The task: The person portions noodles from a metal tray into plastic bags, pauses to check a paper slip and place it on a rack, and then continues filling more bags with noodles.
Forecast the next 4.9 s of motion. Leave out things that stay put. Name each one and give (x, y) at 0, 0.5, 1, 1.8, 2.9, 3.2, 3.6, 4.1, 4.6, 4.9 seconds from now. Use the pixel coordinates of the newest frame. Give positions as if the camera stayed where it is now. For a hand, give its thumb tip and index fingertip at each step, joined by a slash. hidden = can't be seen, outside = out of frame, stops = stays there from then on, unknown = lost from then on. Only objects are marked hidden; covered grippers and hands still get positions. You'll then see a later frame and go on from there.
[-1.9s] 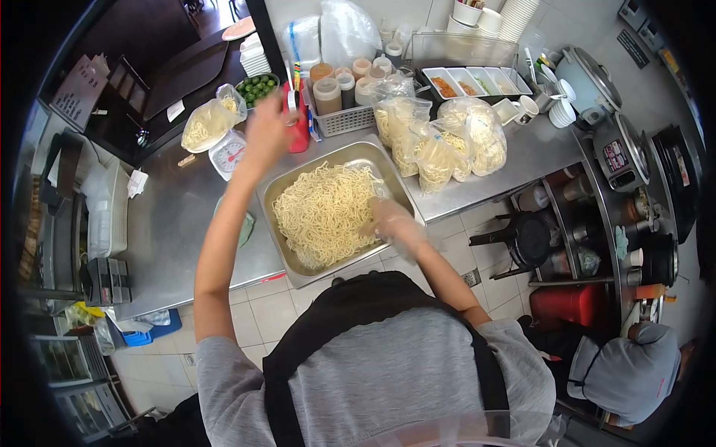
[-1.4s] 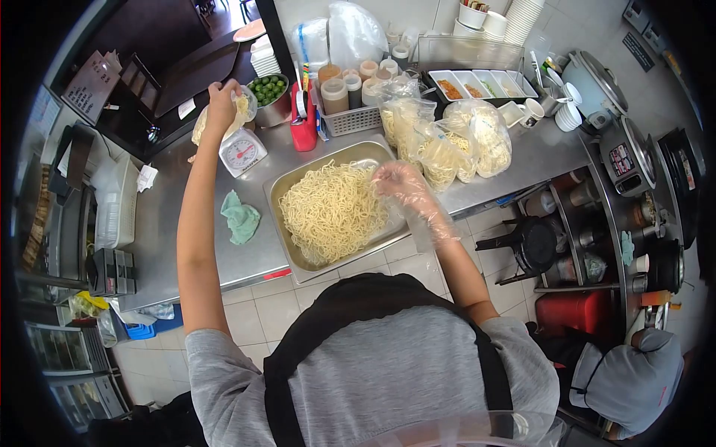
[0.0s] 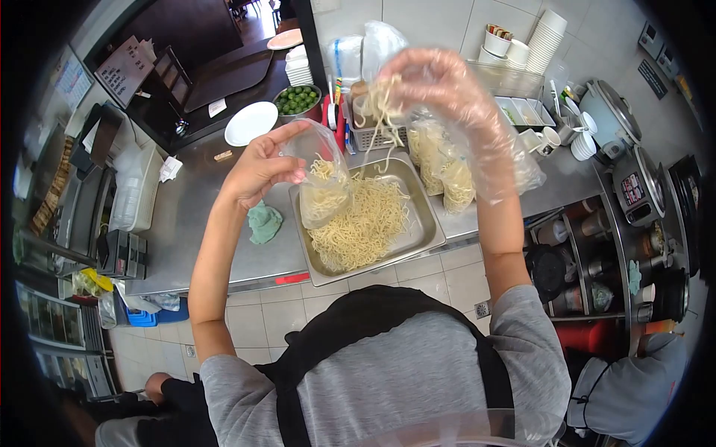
clear plastic bag of noodles: (321, 186) (315, 183) (313, 181) (313, 185) (254, 124) (242, 123) (238, 112) (428, 154) (475, 196) (470, 179)
small clump of noodles: (380, 106) (294, 16) hidden hidden hidden hidden hidden hidden hidden hidden
left hand: (300, 166)/(308, 129) (295, 157)/(301, 125) (290, 151)/(296, 122) (287, 161)/(288, 130) (262, 106)/(269, 91) (275, 120)/(276, 102) (229, 95)/(229, 75) (399, 122)/(420, 94) (476, 171)/(480, 163) (476, 165)/(480, 156)
right hand: (391, 94)/(384, 82) outside (311, 133)/(289, 105) (310, 140)/(298, 108) (327, 141)/(320, 143) (338, 154)/(337, 156) (363, 177)/(366, 174) (459, 194)/(459, 189) (475, 219)/(503, 202) (468, 197)/(493, 180)

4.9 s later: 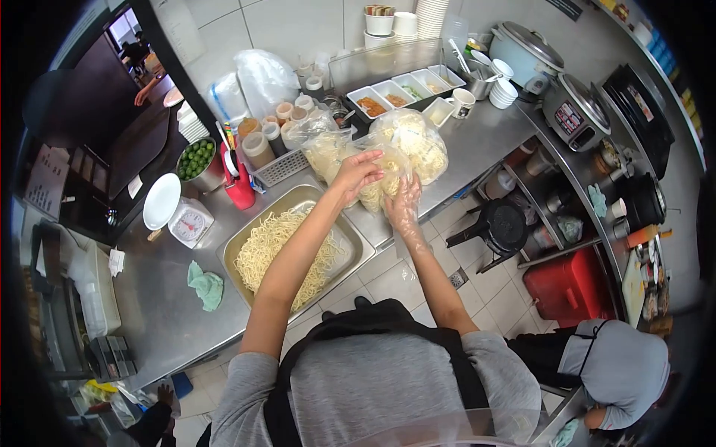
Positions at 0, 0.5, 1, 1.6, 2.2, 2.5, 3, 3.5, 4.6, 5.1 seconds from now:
clear plastic bag of noodles: (383, 177) (402, 191) stops
clear plastic bag with blue print: hidden hidden hidden hidden hidden (193, 54) (207, 168) (189, 257) (192, 302) (193, 295)
green cleaning cloth: (205, 286) (205, 286) (197, 281) (183, 287) stops
left hand: (379, 165)/(382, 153) (202, 261)/(201, 257) (207, 292)/(203, 293) (197, 142)/(197, 130) (208, 66)/(208, 66) (165, 23)/(167, 27) (155, 126)/(163, 124) (179, 276)/(171, 256) (187, 326)/(167, 307) (190, 321)/(176, 303)
right hand: (385, 196)/(405, 171) (398, 214)/(440, 184) (397, 179)/(445, 164) (397, 191)/(456, 180) (441, 181)/(488, 175) (396, 168)/(465, 148) (229, 192)/(230, 132) (236, 248)/(214, 206) (283, 258)/(262, 236) (305, 252)/(286, 228)

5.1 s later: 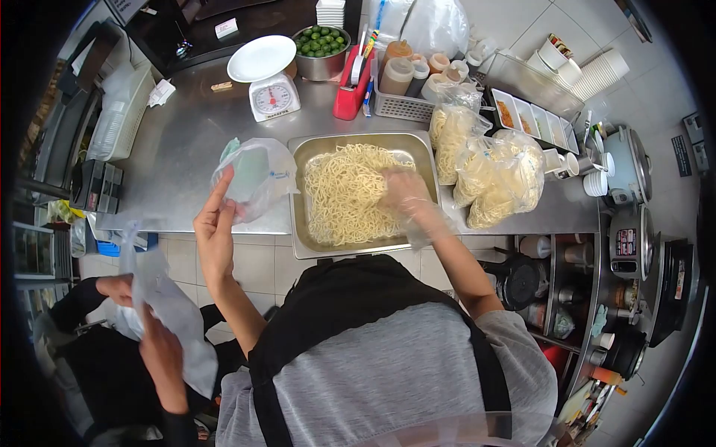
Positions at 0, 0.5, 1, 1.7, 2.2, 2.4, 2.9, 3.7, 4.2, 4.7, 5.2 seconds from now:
clear plastic bag with blue print: (255, 177) (246, 173) (249, 172) (299, 192) (380, 167) (402, 142) (380, 134) (374, 193) (368, 191) (348, 177) (337, 165)
large handful of noodles: (367, 188) (406, 146) hidden hidden hidden hidden hidden (390, 169) (375, 165) (356, 162) (341, 153)
left hand: (233, 203)/(227, 173) (221, 207)/(212, 167) (205, 212)/(203, 164) (265, 216)/(275, 162) (351, 168)/(368, 129) (375, 140)/(387, 102) (369, 110)/(375, 79) (351, 180)/(387, 134) (354, 189)/(388, 132) (342, 172)/(361, 114) (330, 164)/(342, 113)
right hand: (383, 199)/(381, 166) (430, 165)/(422, 132) unknown

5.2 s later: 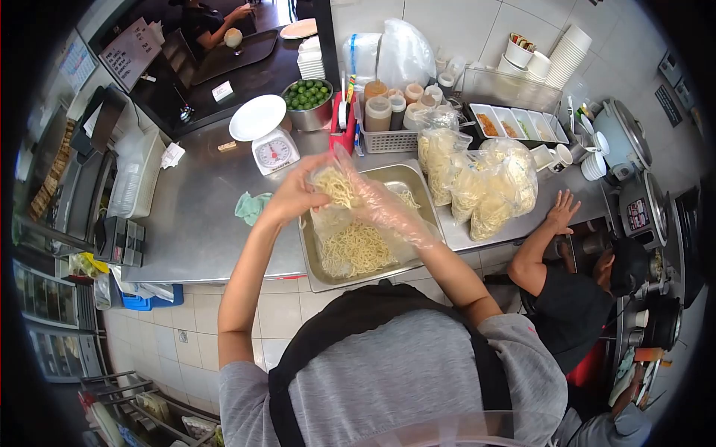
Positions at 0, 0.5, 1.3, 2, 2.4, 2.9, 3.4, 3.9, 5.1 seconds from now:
clear plastic bag with blue print: (332, 201) (336, 208) (332, 206) (329, 210) (329, 203) (330, 209) (278, 154) (246, 102) (275, 121)
left hand: (325, 201)/(329, 157) (327, 197)/(326, 176) (311, 204)/(309, 168) (313, 212)/(309, 179) (315, 209)/(314, 168) (319, 211)/(308, 173) (246, 127)/(257, 97) (239, 85)/(247, 68) (245, 91)/(250, 63)
right hand: (347, 211)/(343, 154) (352, 184)/(348, 175) (327, 189)/(313, 167) (365, 139)/(359, 120) (346, 217)/(337, 171) (359, 151)/(357, 151) (429, 125)/(421, 121) (396, 225)/(399, 191) (389, 188)/(380, 161)

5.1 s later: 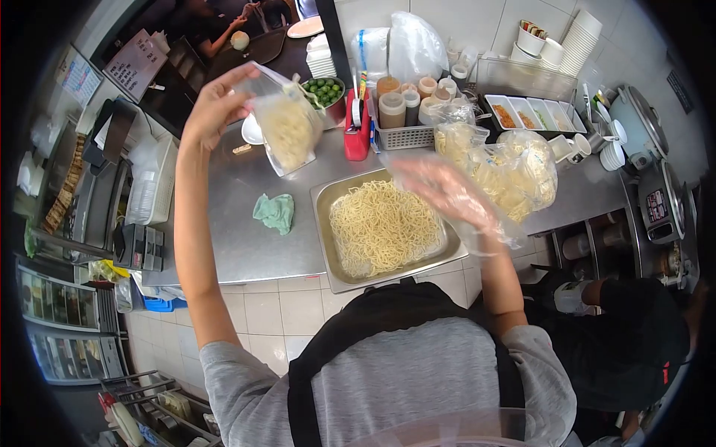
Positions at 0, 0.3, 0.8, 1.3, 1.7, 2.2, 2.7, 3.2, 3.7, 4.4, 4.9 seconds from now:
clear plastic bag with blue print: (285, 125) (344, 212) (343, 230) (347, 231) (347, 234) (349, 234) (284, 159) (269, 112) (278, 114) (304, 147) (310, 188)
left hand: (252, 98)/(255, 69) (315, 195)/(332, 154) (319, 229)/(329, 200) (319, 210)/(326, 197) (325, 209)/(333, 199) (323, 216)/(330, 204) (244, 135)/(253, 108) (261, 96)/(266, 81) (296, 117)/(293, 99) (268, 124)/(275, 102) (293, 182)/(290, 146)
right hand: (405, 190)/(395, 162) (328, 190)/(322, 185) (345, 206)/(338, 196) (402, 108)/(405, 94) (340, 230)/(339, 211) (372, 178)/(366, 171) (450, 130)/(435, 125) (369, 145)/(362, 147) (380, 146)/(370, 148) outside (436, 153)/(418, 140)

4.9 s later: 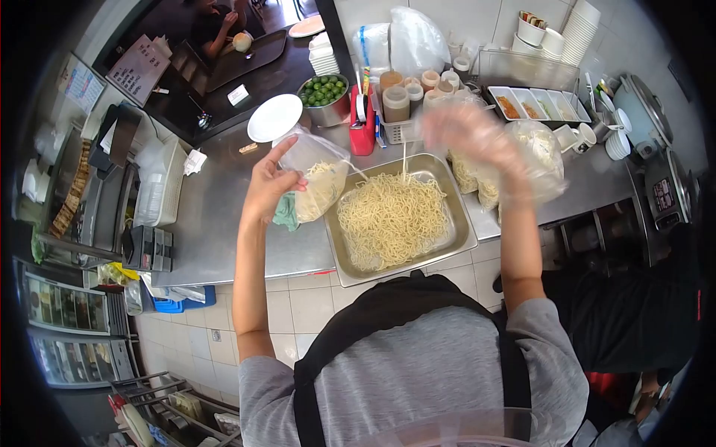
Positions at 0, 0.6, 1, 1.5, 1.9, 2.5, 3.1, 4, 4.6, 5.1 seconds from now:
clear plastic bag with blue print: (317, 181) (327, 198) (301, 173) (265, 102) (297, 107) (289, 109) (388, 156) (520, 202) (521, 173) (523, 173)
metal tray of noodles: (399, 219) (399, 219) (399, 219) (399, 219) (399, 219) (399, 219) (399, 219) (393, 219) (380, 218) (381, 215)
left hand: (300, 176)/(296, 141) (318, 200)/(313, 155) (266, 157)/(266, 123) (251, 86)/(251, 70) (301, 100)/(302, 84) (289, 106)/(282, 85) (349, 139)/(363, 111) (327, 231)/(315, 215) (300, 229)/(289, 218) (283, 223)/(277, 204)
right hand: (439, 141)/(422, 129) (327, 186)/(327, 178) (326, 100)/(326, 103) (399, 215)/(388, 172) (409, 223)/(403, 185) (415, 227)/(411, 195) (455, 200)/(468, 151) (540, 199)/(540, 188) (501, 186)/(507, 174) (492, 184)/(504, 151)

